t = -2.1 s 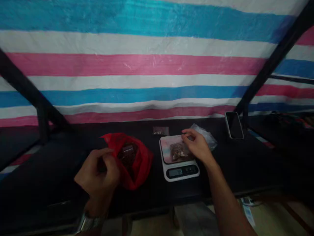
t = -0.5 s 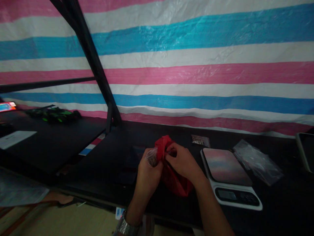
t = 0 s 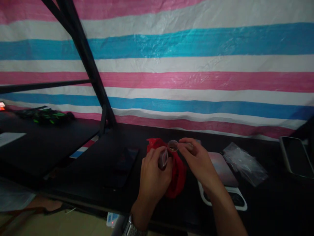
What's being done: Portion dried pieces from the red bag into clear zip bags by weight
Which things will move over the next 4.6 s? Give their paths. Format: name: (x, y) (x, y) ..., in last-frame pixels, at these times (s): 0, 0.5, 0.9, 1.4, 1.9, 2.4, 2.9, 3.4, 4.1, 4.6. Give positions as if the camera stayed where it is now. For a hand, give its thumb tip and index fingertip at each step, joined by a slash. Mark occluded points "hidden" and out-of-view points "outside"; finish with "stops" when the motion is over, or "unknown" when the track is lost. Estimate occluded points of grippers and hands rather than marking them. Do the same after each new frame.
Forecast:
clear zip bag of dried pieces: (163, 159) (166, 159) (168, 158) (165, 158) (164, 156) (164, 159) (164, 157) (156, 155) (219, 165) (214, 162)
small clear plastic scoop cup: (173, 146) (176, 150) (175, 150) (174, 149) (173, 150) (171, 153) (172, 149) stops
left hand: (169, 158)/(168, 149) (175, 154)/(174, 156) (175, 154)/(174, 153) (171, 155)/(169, 154) (167, 154)/(164, 153) (165, 155)/(164, 156) (167, 151)/(164, 155) (168, 149)/(164, 151) (191, 160)/(194, 162) (184, 186)/(188, 183)
right hand: (177, 143)/(179, 141) (177, 154)/(176, 148) (177, 157)/(174, 148) (172, 153)/(173, 145) (171, 151)/(174, 144) (170, 153)/(172, 145) (175, 147)/(179, 142) (174, 150)/(171, 147) (228, 149)/(225, 157) (241, 146)/(231, 151)

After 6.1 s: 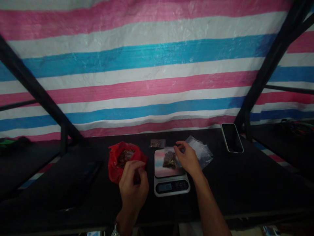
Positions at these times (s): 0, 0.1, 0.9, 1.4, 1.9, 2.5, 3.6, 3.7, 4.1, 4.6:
clear zip bag of dried pieces: (170, 159) (170, 159) (161, 159) (162, 156) (159, 156) (160, 144) stops
clear zip bag of dried pieces: hidden hidden hidden hidden hidden hidden hidden (195, 151) (195, 152) (152, 156)
left hand: (140, 166)/(146, 166) (141, 167)/(147, 168) (158, 147)/(161, 150) (160, 147)/(161, 148) (156, 148)/(157, 151) (115, 143)/(120, 144) (126, 144)/(129, 145) (133, 143)/(135, 144) (146, 149)/(151, 148) (157, 160)/(157, 140)
right hand: (175, 146)/(174, 143) (174, 146)/(173, 143) (163, 149)/(165, 144) (161, 146)/(164, 140) (157, 147)/(161, 141) (158, 134)/(161, 134) (193, 150)/(193, 149) (192, 145)/(193, 144) (194, 152)/(194, 149) (148, 151)/(154, 144)

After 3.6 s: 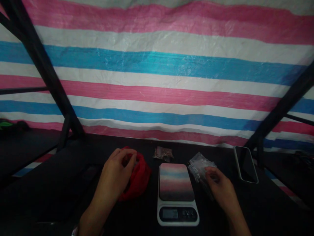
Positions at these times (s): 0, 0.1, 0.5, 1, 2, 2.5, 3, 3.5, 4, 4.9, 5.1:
clear zip bag of dried pieces: hidden (208, 174) (207, 174) (164, 174) (110, 169) (120, 166) (113, 165) (112, 160) (112, 159) (121, 162) (113, 159)
small clear plastic scoop cup: (133, 163) (133, 163) (133, 163) (133, 163) (133, 163) (135, 162) (137, 161) (134, 166) (128, 167) (123, 153) (129, 147)
left hand: (136, 154)/(137, 154) (144, 155)/(145, 155) (157, 164)/(162, 163) (166, 178)/(172, 157) (118, 169)/(119, 164) (120, 167)/(119, 162) (118, 164)/(113, 163) (117, 162)/(114, 160) (118, 155)/(114, 156) (129, 162)/(129, 154) (120, 154)/(121, 154)
right hand: (205, 172)/(204, 170) (206, 167)/(206, 165) (205, 175)/(205, 170) (162, 169)/(167, 160) (140, 158)/(138, 158) (136, 163)/(136, 159) (141, 159)/(136, 156) (133, 169)/(130, 164) (127, 168)/(126, 166) (127, 161)/(124, 147) (130, 154)/(131, 143)

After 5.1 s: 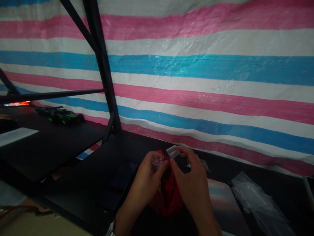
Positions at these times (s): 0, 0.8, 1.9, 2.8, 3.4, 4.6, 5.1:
clear zip bag of dried pieces: (157, 162) (154, 176) (161, 169) (155, 172) (154, 167) (154, 170) (149, 165)
small clear plastic scoop cup: (173, 152) hidden (180, 165) (173, 168) (170, 169) stops
red plastic bag: (166, 187) (170, 178) (170, 184) stops
left hand: (165, 159)/(162, 157) (167, 169)/(161, 180) (166, 169)/(167, 165) (165, 166)/(159, 169) (162, 164)/(159, 165) (161, 168)/(158, 169) (157, 162)/(154, 161)
right hand: (174, 160)/(174, 149) (191, 195)/(177, 188) (183, 161)/(182, 157) unknown

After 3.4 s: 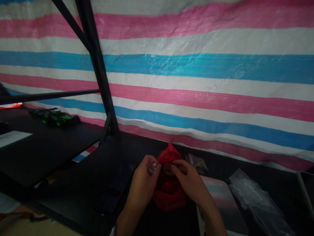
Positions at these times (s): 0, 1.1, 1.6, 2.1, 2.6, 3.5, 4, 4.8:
clear zip bag of dried pieces: (152, 167) (153, 171) (147, 165) (159, 168) (152, 170) (144, 164) (153, 167) (144, 176)
small clear plastic scoop cup: (168, 169) (170, 168) (168, 169) (163, 162) (171, 168) (164, 169) (159, 157) hidden
left hand: (161, 164)/(157, 165) (159, 168)/(156, 169) (155, 162)/(152, 162) (163, 168)/(164, 163) (159, 167)/(155, 166) (154, 160)/(149, 158) (161, 165)/(158, 161) (149, 174)/(150, 159)
right hand: (171, 165)/(170, 164) (167, 169)/(165, 165) (167, 166)/(166, 164) (165, 167)/(164, 156) (169, 168)/(168, 164) (166, 164)/(166, 162) (161, 164)/(160, 153) (163, 169)/(160, 166)

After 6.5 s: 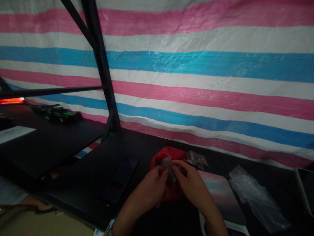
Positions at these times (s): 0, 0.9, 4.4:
clear zip bag of dried pieces: (169, 170) (174, 166) (219, 193)
left hand: (170, 169)/(170, 175) (173, 160)/(174, 160) (217, 235)/(215, 231)
right hand: (173, 166)/(167, 163) (180, 168)/(176, 162) (226, 174)/(221, 177)

